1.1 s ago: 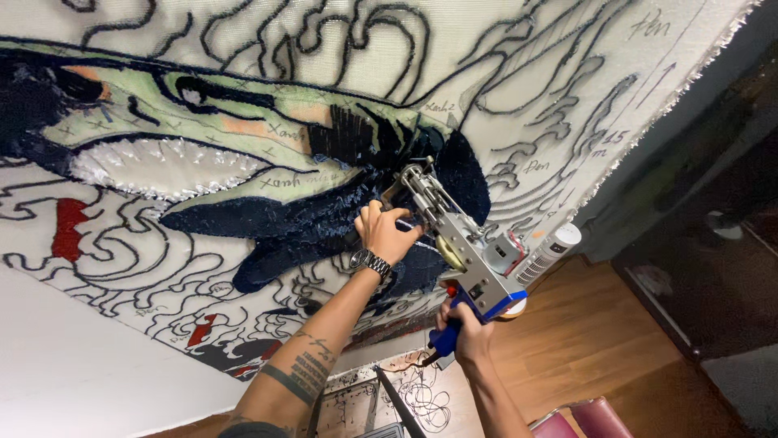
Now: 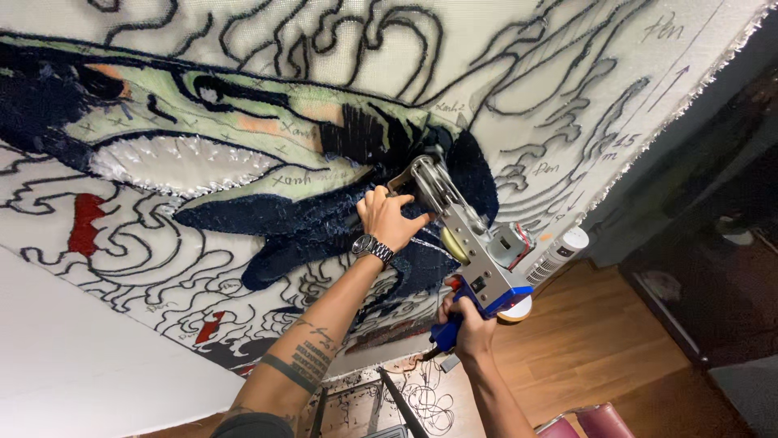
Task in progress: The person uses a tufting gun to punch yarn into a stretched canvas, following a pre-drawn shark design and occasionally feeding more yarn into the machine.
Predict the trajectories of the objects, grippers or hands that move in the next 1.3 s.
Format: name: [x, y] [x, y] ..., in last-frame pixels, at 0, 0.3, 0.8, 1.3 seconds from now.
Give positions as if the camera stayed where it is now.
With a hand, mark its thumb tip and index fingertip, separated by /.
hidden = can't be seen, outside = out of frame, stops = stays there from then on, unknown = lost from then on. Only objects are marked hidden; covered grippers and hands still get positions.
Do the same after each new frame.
tufting gun with blue handle: [472, 249] [477, 241] [480, 239] [484, 234]
right hand: [448, 305]/[445, 286] [454, 301]/[453, 293] [459, 300]/[457, 289] [466, 296]/[469, 296]

